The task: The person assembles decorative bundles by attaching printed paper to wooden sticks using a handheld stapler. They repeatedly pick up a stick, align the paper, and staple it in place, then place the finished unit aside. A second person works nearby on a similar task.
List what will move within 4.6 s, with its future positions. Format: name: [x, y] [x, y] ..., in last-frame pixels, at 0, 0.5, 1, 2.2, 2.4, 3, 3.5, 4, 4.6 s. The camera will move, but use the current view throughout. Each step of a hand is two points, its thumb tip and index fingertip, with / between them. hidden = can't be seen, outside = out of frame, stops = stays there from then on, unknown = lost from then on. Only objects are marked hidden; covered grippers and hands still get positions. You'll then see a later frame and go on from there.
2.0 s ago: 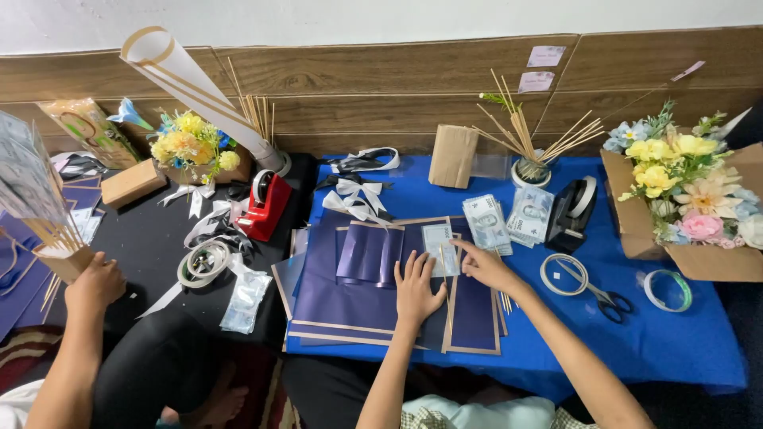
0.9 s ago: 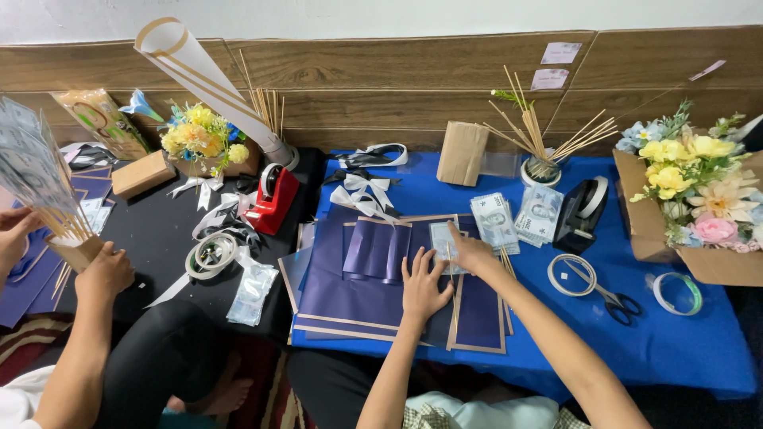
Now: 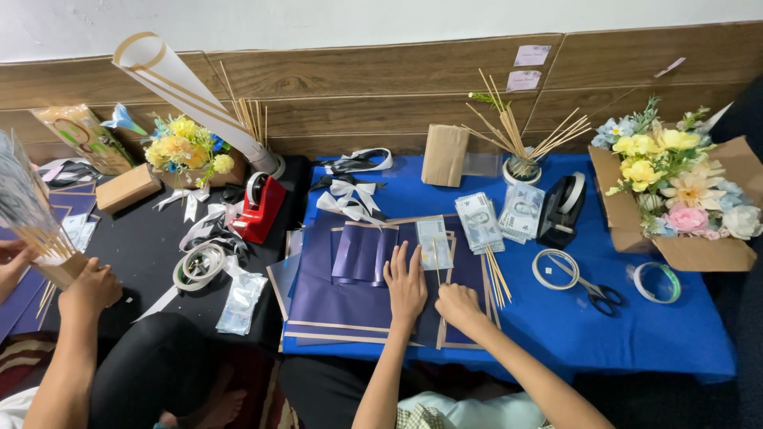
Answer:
banknote on a wooden stick: [434, 243] [479, 210] [476, 220] stops
thin wooden stick: hidden hidden hidden hidden [525, 114] [472, 264] [469, 276] stops
pale blue sleeved banknote: [522, 209] [522, 209] [522, 209] [522, 209] [522, 209] [522, 209] [524, 206] [524, 200] [441, 267]
left hand: [419, 267]/[421, 246] [428, 266]/[418, 244] [424, 269]/[425, 260] stops
right hand: [439, 298]/[445, 299] [493, 274]/[495, 281] [501, 267]/[504, 271] [509, 133]/[506, 129] [523, 121]/[517, 116] [461, 231]/[457, 227] [522, 236]/[518, 224] [526, 207]/[523, 207] [442, 241]/[432, 222]

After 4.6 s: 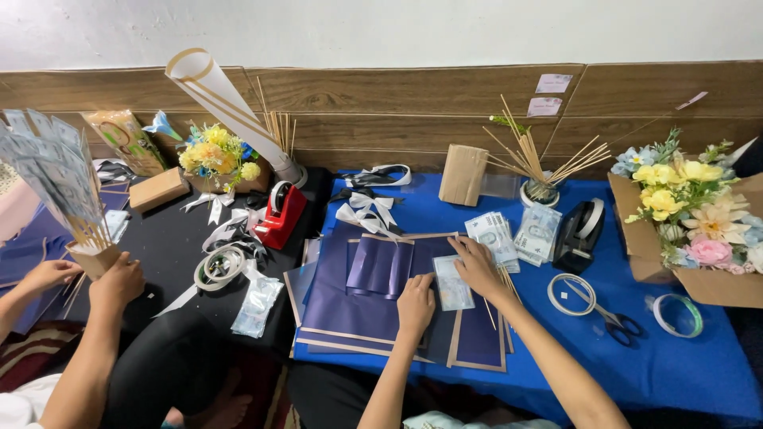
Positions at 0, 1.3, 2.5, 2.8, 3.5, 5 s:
thin wooden stick: [486, 305] [468, 316] [461, 312] stops
left hand: [427, 290]/[434, 278] [448, 296]/[441, 276] [438, 293]/[443, 273] [443, 295]/[451, 278] [464, 309]/[451, 281] [464, 308]/[446, 276]
right hand: [456, 257]/[447, 238] [466, 305]/[473, 310] [456, 309]/[454, 300] [455, 309]/[454, 300] [590, 251]/[589, 253] [579, 262]/[583, 268]

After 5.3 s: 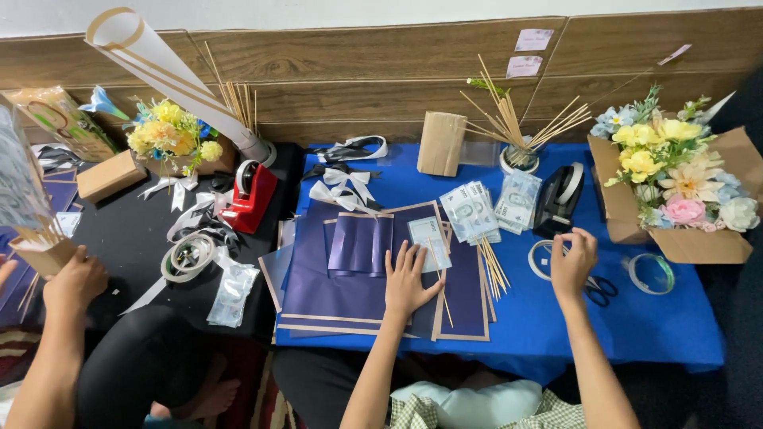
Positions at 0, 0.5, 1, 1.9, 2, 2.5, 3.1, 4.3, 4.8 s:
left hand: [447, 281]/[427, 250] [445, 282]/[425, 250] [444, 281]/[424, 250] [445, 282]/[426, 250] [442, 275]/[426, 251] [426, 269]/[424, 250] [426, 269]/[423, 250] [445, 281]/[424, 252] [444, 281]/[424, 252]
right hand: [560, 237]/[561, 241] [448, 247]/[436, 222] [434, 241]/[416, 213] [430, 242]/[425, 206] [435, 239]/[430, 207] [565, 219]/[568, 217] [555, 210]/[565, 216] [444, 259]/[436, 253] [439, 260]/[423, 228]

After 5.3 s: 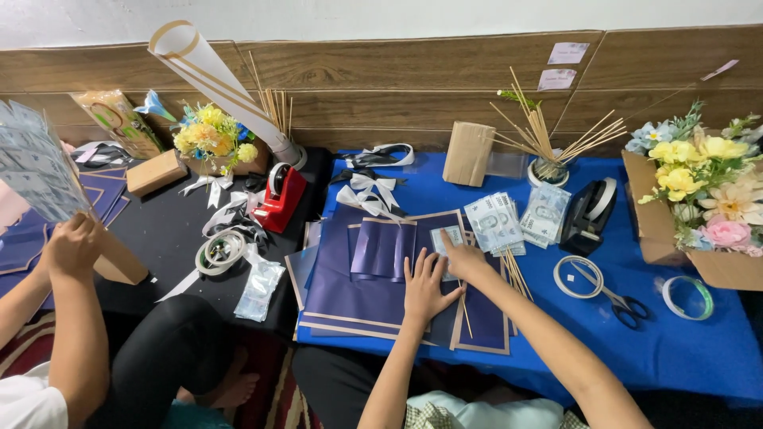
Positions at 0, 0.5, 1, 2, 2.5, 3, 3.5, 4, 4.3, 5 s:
thin wooden stick: [463, 298] [462, 296] [463, 295] [462, 293] [468, 285] [511, 266] hidden hidden hidden hidden
pale blue sleeved banknote: [451, 251] [452, 252] [452, 252] [453, 251] [453, 247] [492, 222] stops
pale blue sleeved banknote: [546, 212] [546, 212] [546, 212] [546, 212] [546, 212] [546, 212] [546, 212] [546, 209] [545, 207] [483, 255]
left hand: [467, 289]/[447, 260] [467, 288]/[447, 259] [466, 288]/[447, 259] [442, 269]/[441, 247] [438, 267]/[434, 245] [442, 267]/[435, 245] [438, 270]/[437, 260] [437, 271]/[435, 260] [437, 271]/[435, 260] [429, 270]/[428, 250]
right hand: [453, 265]/[440, 233] [458, 265]/[459, 230] [458, 267]/[457, 233] [469, 287]/[474, 287] [470, 300]/[483, 310] [505, 272]/[511, 282] [525, 268]/[526, 271] [541, 237]/[540, 224] [543, 234]/[542, 231] [498, 232]/[491, 236]

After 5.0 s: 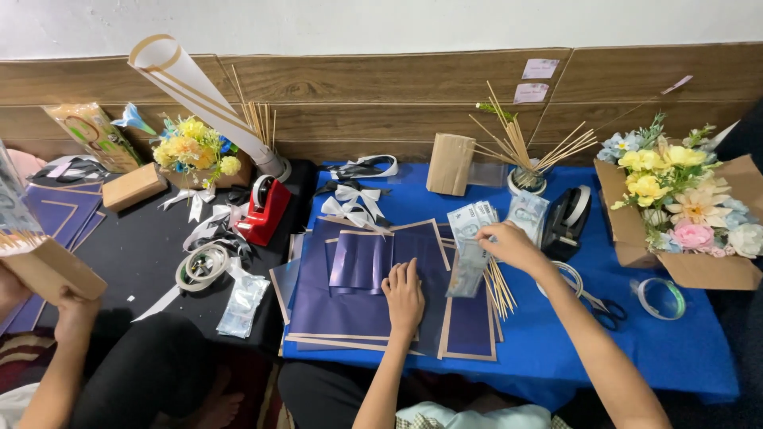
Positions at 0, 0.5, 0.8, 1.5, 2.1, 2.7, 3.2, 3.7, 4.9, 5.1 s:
pale blue sleeved banknote: [469, 265] [435, 264] [432, 260] stops
thin wooden stick: hidden hidden hidden [522, 146] [554, 158] [453, 300] [454, 301] [449, 298] stops
left hand: [416, 280]/[415, 260] [425, 280]/[424, 265] [428, 283]/[424, 268] [428, 279]/[423, 264] [428, 279]/[422, 263] [427, 281]/[426, 264] stops
right hand: [482, 241]/[476, 246] [437, 250]/[431, 243] [442, 268]/[438, 260] [509, 143]/[505, 138] [574, 141]/[567, 135] [447, 266]/[445, 252] [445, 292]/[444, 279] [442, 290]/[436, 278] stops

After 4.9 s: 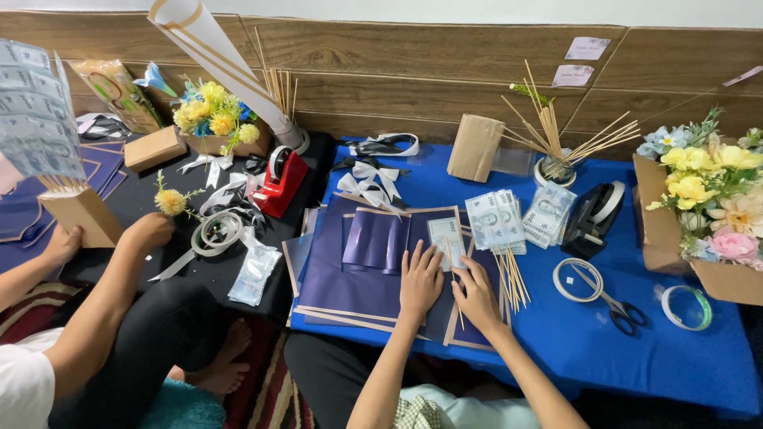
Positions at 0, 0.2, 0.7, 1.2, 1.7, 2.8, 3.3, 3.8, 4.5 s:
left hand: [440, 269]/[443, 254] [443, 268]/[442, 254] [458, 280]/[450, 257] stops
right hand: [454, 280]/[450, 268] [454, 279]/[451, 269] [468, 277]/[451, 267] [562, 257]/[555, 239] [591, 228]/[593, 233] [589, 248]/[590, 252] [519, 247]/[517, 241] [451, 236]/[429, 210] [446, 236]/[429, 206]

